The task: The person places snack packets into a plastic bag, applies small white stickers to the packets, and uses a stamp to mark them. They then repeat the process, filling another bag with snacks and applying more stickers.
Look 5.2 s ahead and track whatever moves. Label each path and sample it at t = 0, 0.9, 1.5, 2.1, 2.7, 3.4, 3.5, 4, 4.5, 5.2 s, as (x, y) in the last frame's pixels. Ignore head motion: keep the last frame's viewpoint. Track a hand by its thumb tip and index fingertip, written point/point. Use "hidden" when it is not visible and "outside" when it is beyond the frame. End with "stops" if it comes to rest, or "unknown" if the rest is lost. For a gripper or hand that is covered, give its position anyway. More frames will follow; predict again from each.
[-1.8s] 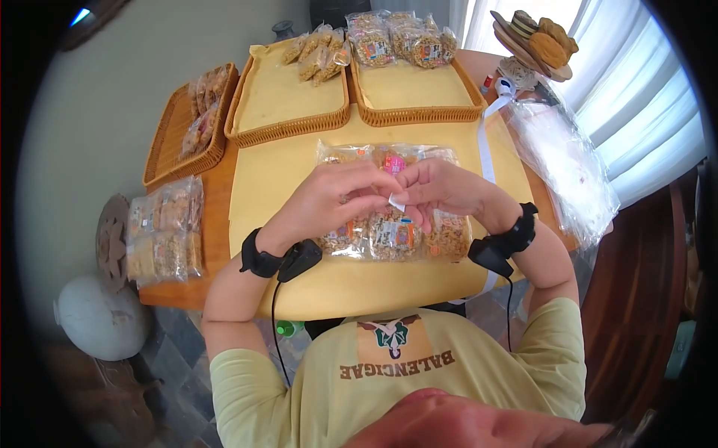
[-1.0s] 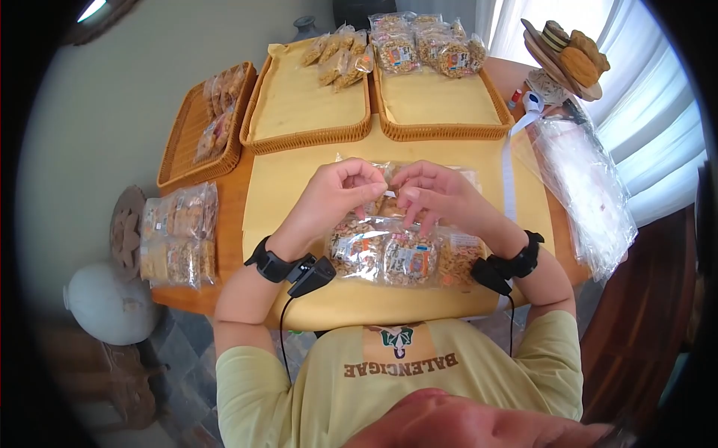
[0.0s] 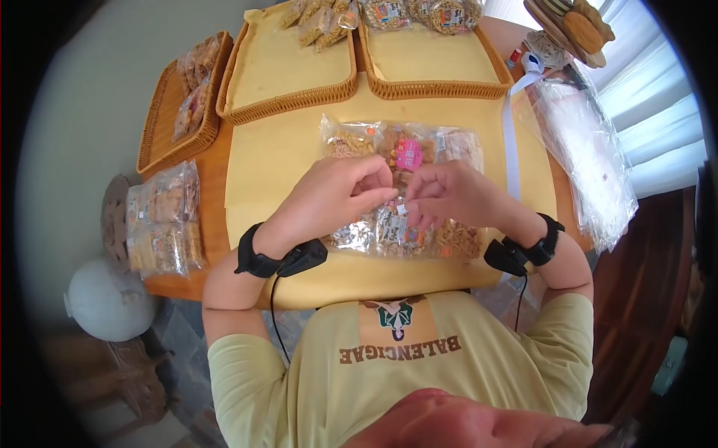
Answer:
small white sticker: (401, 208) (406, 219) (411, 217) (402, 225) (399, 223) (401, 222) (402, 222) (405, 223) stops
left hand: (395, 194)/(382, 190) (372, 236)/(394, 224) (366, 240)/(393, 215) (354, 255)/(389, 221) (363, 251)/(390, 220) (366, 251)/(396, 223) (364, 252)/(395, 224) (364, 257)/(394, 220) (370, 240)/(399, 220) (380, 220)/(394, 197)
right hand: (414, 206)/(411, 207) (414, 224)/(414, 226) (422, 221)/(421, 223) (420, 224)/(415, 224) (412, 223)/(414, 220) (408, 220)/(435, 220) (406, 217)/(437, 224) (408, 222)/(433, 216) (523, 81)/(526, 68) (516, 51)/(514, 54)

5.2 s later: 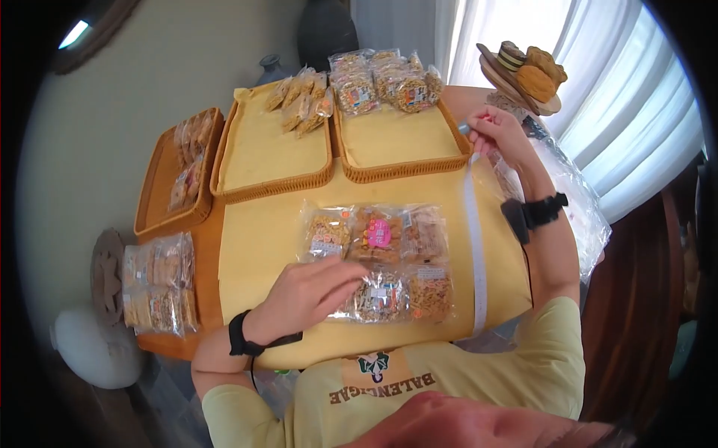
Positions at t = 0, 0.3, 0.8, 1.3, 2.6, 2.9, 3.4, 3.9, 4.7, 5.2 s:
red and grey stamp: (473, 127) (393, 244) (389, 280) (399, 281) (388, 287) (382, 287) hidden hidden (402, 264) (391, 268)
grey stamp cap: (463, 130) (372, 263) (364, 288) (370, 291) (345, 278) (346, 276) hidden hidden (358, 264) (365, 271)
left hand: (355, 291)/(364, 271) (366, 285)/(362, 258) (363, 301)/(358, 283) (371, 304)/(362, 285) (354, 287)/(342, 274) (354, 286)/(343, 274) (354, 283)/(342, 272) (353, 280)/(338, 272) (358, 276)/(357, 260) (364, 285)/(358, 269)
right hand: (469, 123)/(467, 127) (382, 250)/(378, 250) (377, 288)/(376, 276) (388, 297)/(386, 280) (385, 291)/(386, 284) (379, 293)/(381, 284) (370, 293)/(372, 285) (365, 291)/(373, 282) (401, 265)/(396, 254) (392, 269)/(389, 254)

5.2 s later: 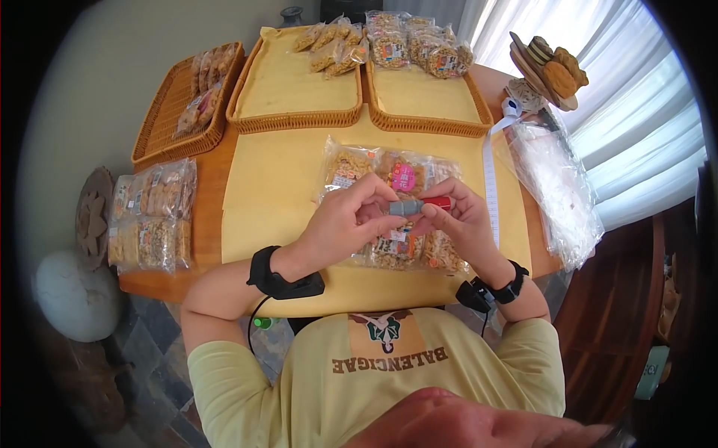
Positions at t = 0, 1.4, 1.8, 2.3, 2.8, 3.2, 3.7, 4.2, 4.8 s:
small white sticker: (398, 236) (398, 236) (398, 236) (398, 236) (398, 236) (398, 245) (358, 286) hidden hidden
red and grey stamp: (429, 205) (504, 134) (526, 100) (520, 101) stops
grey stamp cap: (396, 208) (485, 134) hidden hidden hidden hidden hidden hidden hidden
clear bag filled with snack packets: (395, 209) (395, 209) (395, 209) (395, 209) (395, 209) (391, 213) (360, 236) (137, 206) (147, 208)
left hand: (395, 221)/(390, 204) (399, 232)/(404, 209) (382, 212)/(386, 206) (376, 207)/(379, 203) (329, 167)/(313, 157) (342, 176)/(331, 182) (300, 201)/(296, 194) (98, 186)/(98, 177) (107, 197)/(101, 179)
right hand: (425, 208)/(421, 194) (497, 134)/(494, 129) (519, 100)/(520, 105) (514, 98)/(516, 100) (479, 175)/(476, 169) (454, 192)/(455, 198) (432, 198)/(420, 182) (167, 158)/(171, 161) (199, 196)/(210, 203)

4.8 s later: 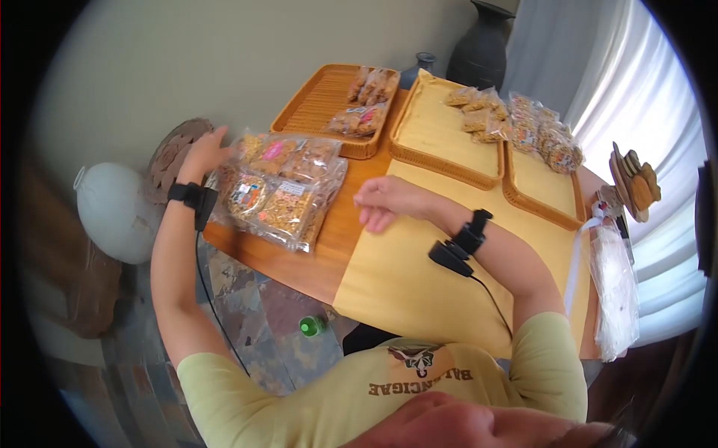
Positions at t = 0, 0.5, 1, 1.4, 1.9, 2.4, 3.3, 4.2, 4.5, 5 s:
empty clear plastic bag: hidden hidden (621, 285) (623, 288) (561, 226) (525, 265) (512, 267) (495, 256) (502, 254) (513, 258)
left hand: (231, 148)/(230, 129) (490, 245)/(500, 232) (518, 283)/(521, 283) (518, 275)/(521, 277) (502, 288)/(506, 283) (477, 300)/(485, 289) (535, 290)/(532, 283) (538, 280)/(533, 275) (546, 280)/(551, 268) (547, 285)/(551, 276)
right hand: (356, 196)/(359, 206) (551, 301)/(551, 288) (602, 318)/(613, 306) (650, 301)/(650, 298) (555, 314)/(556, 293) (530, 344)/(528, 322) (557, 303)/(562, 286) (550, 282)/(538, 280) (550, 282)/(547, 279) (551, 289)/(552, 285)

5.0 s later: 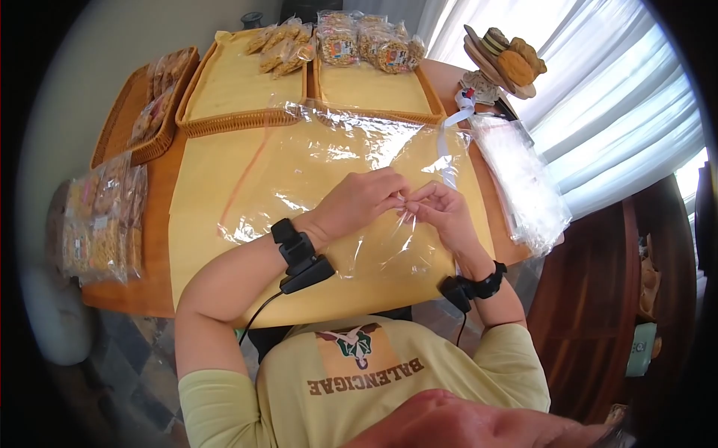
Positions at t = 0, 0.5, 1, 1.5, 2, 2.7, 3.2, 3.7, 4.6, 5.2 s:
empty clear plastic bag: (339, 188) (340, 200) (343, 201) (341, 202) (350, 202) (338, 198) (322, 198) (309, 200) stops
left hand: (400, 204)/(401, 192) (398, 219)/(397, 209) (401, 213)/(398, 202) (399, 216)/(400, 208) (403, 217)/(398, 209) (390, 216)/(384, 209) (352, 205)/(356, 194) (345, 204)/(347, 191) (354, 222)/(356, 210) (346, 224)/(354, 213)
right hand: (411, 206)/(412, 201) (410, 214)/(408, 214) (418, 206)/(414, 208) (412, 211)/(412, 210) (420, 201)/(417, 201) (416, 205)/(406, 202) (387, 196)/(371, 199) (360, 198)/(357, 204) (364, 219)/(358, 217) (367, 213)/(361, 214)

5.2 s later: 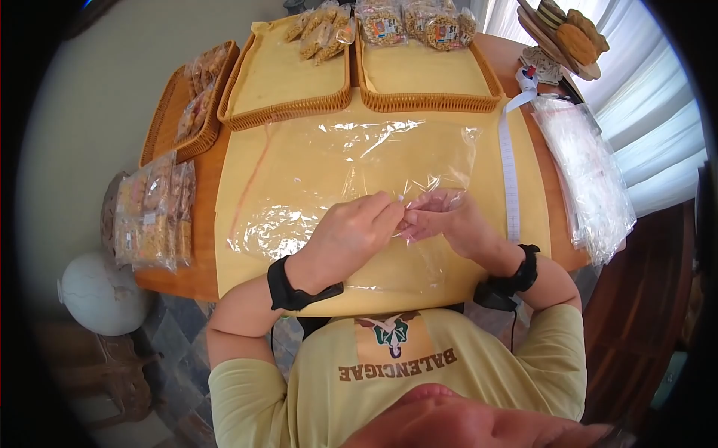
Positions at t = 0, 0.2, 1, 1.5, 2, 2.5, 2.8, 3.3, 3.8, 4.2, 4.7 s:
empty clear plastic bag: (352, 202) (352, 202) (355, 203) (356, 203) (357, 205) (361, 205) (361, 201) (361, 202) (367, 199) (361, 203) (359, 199)
left hand: (387, 223)/(395, 213) (389, 210)/(391, 205) (398, 214)/(398, 199) (399, 210)/(395, 199) (397, 212)/(393, 207) (392, 220)/(399, 216) (397, 211)/(397, 201) (390, 213)/(396, 209) (399, 230)/(399, 224) (393, 215)/(387, 209) (399, 217)/(402, 204)
right hand: (411, 212)/(406, 211) (410, 216)/(407, 212) (411, 201)/(401, 207) (411, 204)/(402, 210) (408, 209)/(403, 214) (416, 191)/(406, 201) (412, 199)/(402, 205) (408, 205)/(401, 212) (421, 181)/(410, 192) (410, 199)/(399, 196) (412, 214)/(403, 193)

